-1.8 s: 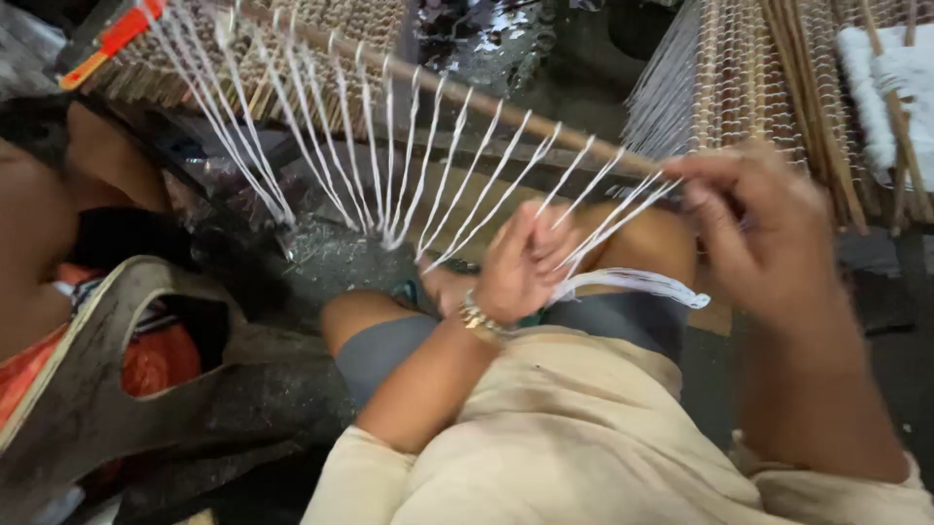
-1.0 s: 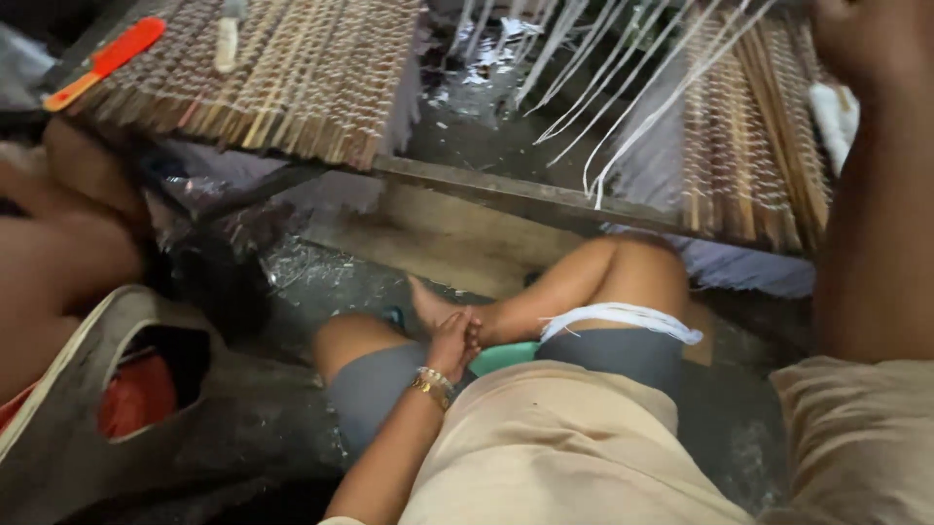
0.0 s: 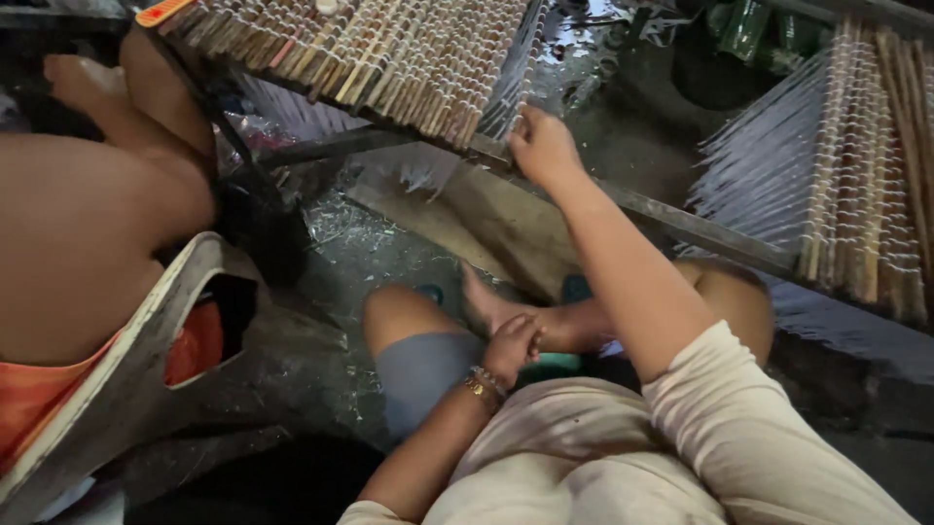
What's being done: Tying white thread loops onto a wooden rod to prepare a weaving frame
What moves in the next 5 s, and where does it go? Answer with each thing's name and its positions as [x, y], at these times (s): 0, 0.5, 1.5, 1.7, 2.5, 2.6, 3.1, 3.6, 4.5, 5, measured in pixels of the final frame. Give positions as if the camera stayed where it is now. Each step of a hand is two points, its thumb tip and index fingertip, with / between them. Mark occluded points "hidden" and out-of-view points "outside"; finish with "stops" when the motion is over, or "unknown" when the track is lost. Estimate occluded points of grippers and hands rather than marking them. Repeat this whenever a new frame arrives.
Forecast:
bundle of white thread loops: [676, 337] [676, 337] [714, 337] [714, 356] [613, 313] [578, 295] [475, 236] [478, 173] [696, 321] [716, 299]
pale wooden rod: hidden hidden hidden hidden hidden hidden [672, 280] [718, 262] [726, 293] [693, 272]
left hand: [541, 319]/[545, 325] [524, 313]/[529, 320] [634, 339]/[641, 315] [746, 382]/[757, 341] [671, 298]/[674, 303] [651, 262]/[649, 267] [466, 213]/[471, 200] [508, 195]/[485, 180] [625, 245]/[638, 234] [718, 299]/[724, 288]
right hand: [508, 136]/[516, 113] [553, 154]/[553, 120] [802, 353]/[800, 341] [871, 363]/[864, 360] outside outside [888, 359]/[909, 377] [897, 336]/[900, 346] [777, 328]/[764, 291] [801, 289]/[763, 271]

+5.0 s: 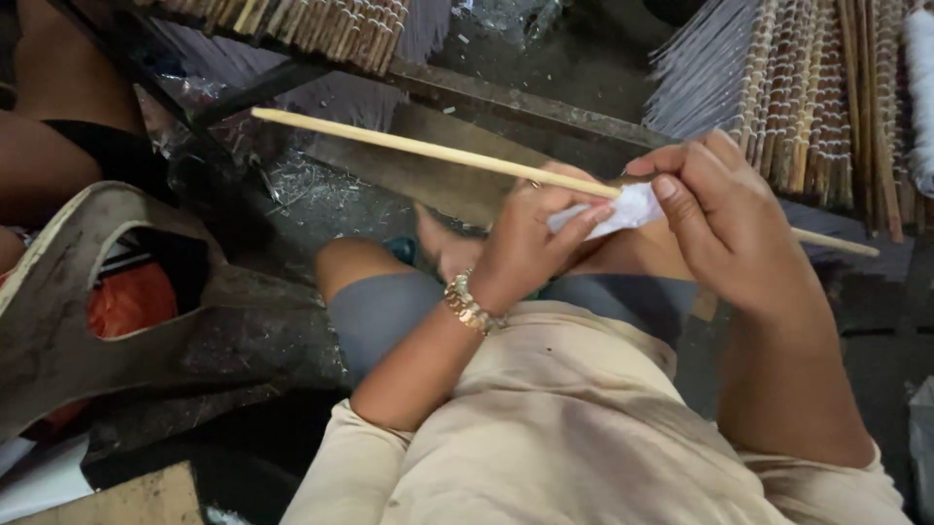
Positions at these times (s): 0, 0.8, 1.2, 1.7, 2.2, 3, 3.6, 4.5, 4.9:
bundle of white thread loops: [613, 211] [613, 217] [619, 217] [626, 219] [609, 227] [605, 225] [676, 203] [622, 226] [617, 215]
pale wooden rod: [566, 181] [556, 155] [556, 146] [544, 144] [577, 167] [596, 175] [651, 74] [523, 137] [531, 126]
left hand: [600, 207]/[609, 196] [576, 196]/[574, 185] [587, 209]/[584, 182] [597, 220]/[608, 210] [548, 187]/[543, 172] [387, 135]/[405, 140] [405, 159]/[429, 193] [610, 196]/[609, 170] [547, 167]/[562, 169]
right hand: [660, 183]/[633, 171] [645, 186]/[637, 182] [671, 198]/[637, 176] [637, 188]/[641, 190] [637, 196]/[646, 184] [659, 197]/[659, 179] [756, 133]/[749, 124] [688, 174]/[662, 165] [675, 177]/[669, 174]

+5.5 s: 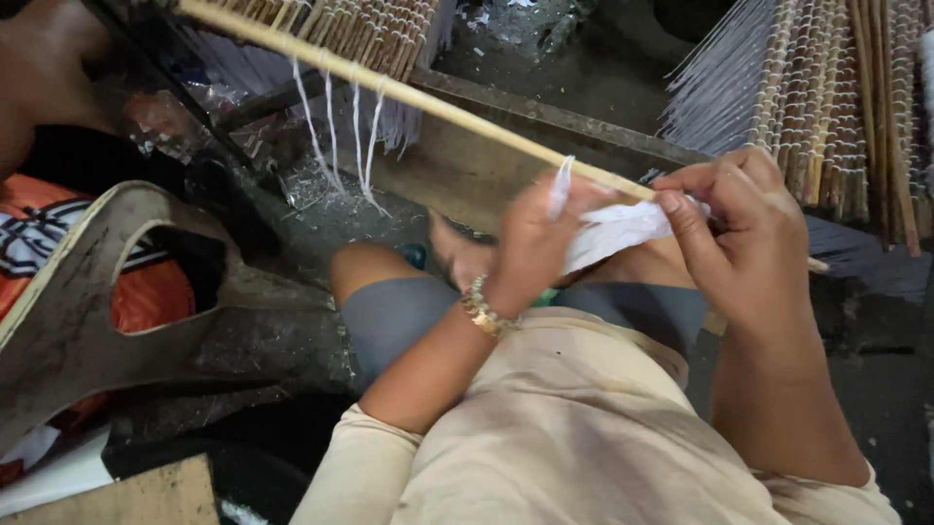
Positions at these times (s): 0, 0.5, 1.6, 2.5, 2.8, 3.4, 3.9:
bundle of white thread loops: [625, 229] [651, 218] [649, 224] [646, 228] [640, 234] [634, 241] [642, 238]
pale wooden rod: [525, 146] [516, 132] [507, 131] [500, 145] [552, 154] [538, 149] [535, 138]
left hand: [593, 193]/[608, 200] [625, 218]/[644, 207] [616, 212]/[625, 205] [604, 220]/[629, 212] [562, 193]/[577, 200] [548, 178]/[540, 177] [542, 174]/[526, 164]
right hand: [670, 189]/[665, 192] [668, 193]/[694, 216] [642, 198]/[674, 193] [652, 197]/[675, 203] [686, 194]/[705, 203] [690, 194]/[706, 198] [698, 191]/[714, 196]

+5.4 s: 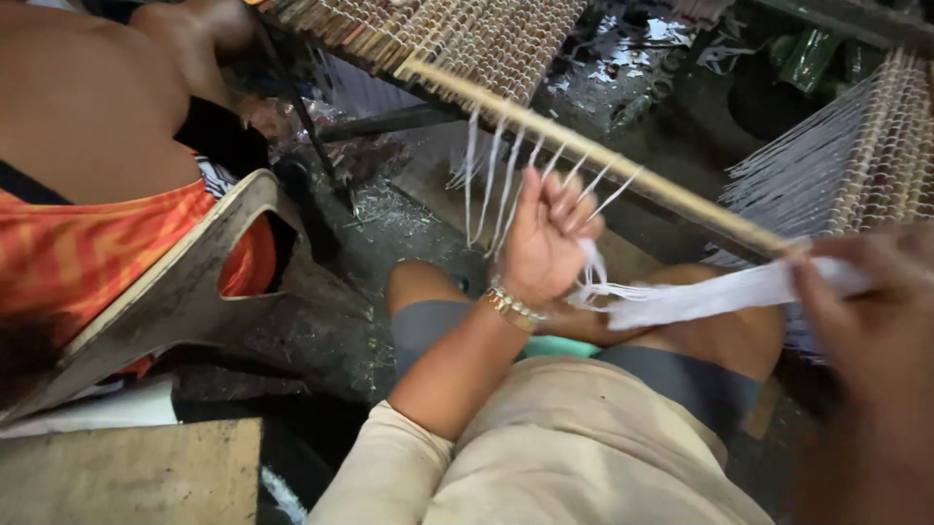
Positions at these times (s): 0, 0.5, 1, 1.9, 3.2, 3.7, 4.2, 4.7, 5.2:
bundle of white thread loops: [730, 292] [811, 278] [707, 308] [727, 314] [729, 320] [725, 316] [711, 316] [730, 299] [710, 313]
pale wooden rod: [671, 194] [708, 144] [600, 182] [581, 167] [563, 167] [561, 160] [574, 161] [592, 162] [571, 164]
left hand: [534, 174]/[549, 208] [568, 260]/[576, 268] [686, 249]/[695, 235] [709, 283]/[727, 279] [717, 298]/[727, 293] [707, 302]/[709, 297] [685, 284]/[688, 260] [725, 320]/[705, 274] [670, 261]/[678, 253]
right hand: [801, 250]/[816, 243] [880, 236]/[864, 226] [795, 273]/[761, 258] [738, 278]/[762, 273] [743, 284]/[758, 267] [744, 282]/[753, 274] [760, 278]/[761, 270] [787, 272]/[754, 262] [754, 273]/[768, 279]

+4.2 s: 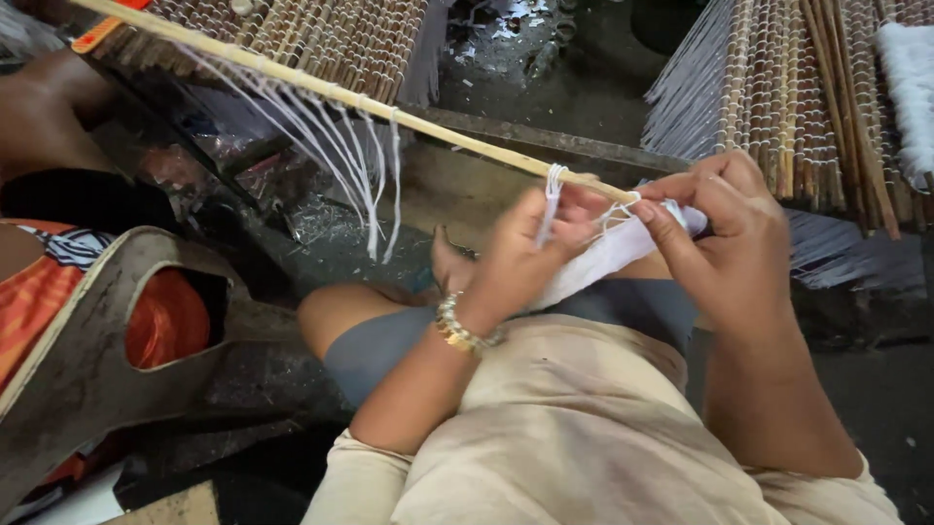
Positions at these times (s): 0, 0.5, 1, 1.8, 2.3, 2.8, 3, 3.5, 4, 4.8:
bundle of white thread loops: [613, 251] [626, 229] [612, 248] [599, 245] [657, 214] [686, 193] [684, 200] [662, 232] [610, 234] [610, 230]
pale wooden rod: [438, 133] [453, 129] [439, 137] [457, 139] [541, 105] [639, 30] [584, 67] [511, 118] [378, 157] [428, 119]
left hand: [584, 226]/[583, 201] [629, 251]/[603, 211] [562, 208]/[571, 197] [472, 161]/[485, 188] [428, 175]/[457, 210] [421, 242]/[443, 259] [479, 213]/[488, 194] [548, 193]/[564, 171] [599, 214]/[604, 204] [577, 215]/[581, 204]
right hand: [645, 201]/[646, 193] [663, 189]/[635, 187] [641, 198]/[655, 200] [628, 195]/[635, 189] [700, 147]/[711, 144] [786, 91]/[796, 108] [755, 115]/[770, 109] [691, 174]/[703, 154] [650, 196]/[629, 184] [633, 195]/[639, 184]

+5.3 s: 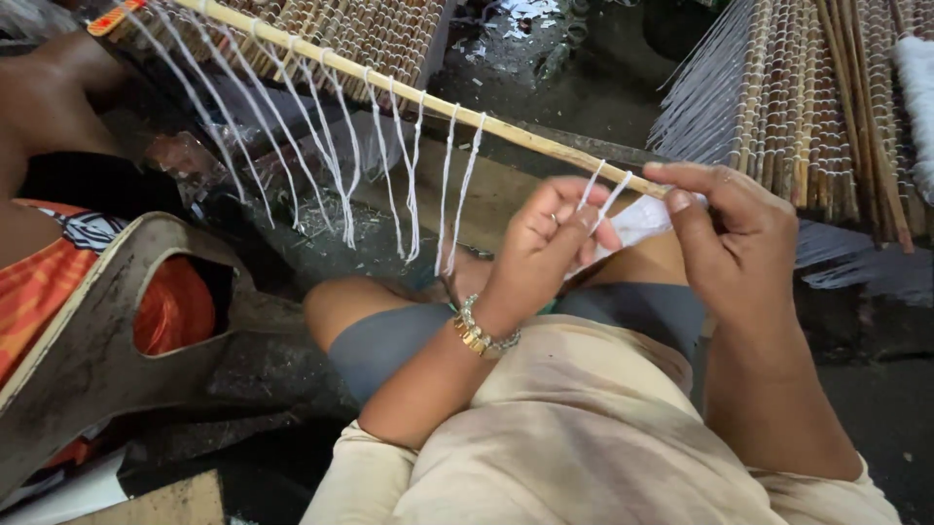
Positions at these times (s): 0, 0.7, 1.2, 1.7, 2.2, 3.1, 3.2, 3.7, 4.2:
bundle of white thread loops: [635, 225] [611, 240] [637, 225] [609, 236] [615, 232] [689, 176] [661, 182] [607, 230] [621, 219]
pale wooden rod: [452, 111] [432, 127] [409, 127] [427, 123] [458, 123] [626, 29] [543, 56] [432, 111] [432, 108]
left hand: [594, 213]/[600, 204] [583, 206]/[566, 219] [622, 224]/[632, 214] [550, 192]/[564, 192] [539, 177]/[547, 194] [465, 238]/[476, 255] [526, 264]/[537, 238] [581, 174]/[603, 144] [602, 216]/[612, 205]
right hand: [678, 189]/[655, 178] [651, 194]/[655, 193] [677, 190]/[650, 186] [681, 194]/[662, 192] [664, 192]/[670, 199] [761, 88]/[790, 94] [717, 112]/[739, 108] [678, 177]/[649, 162] [652, 182]/[649, 168]

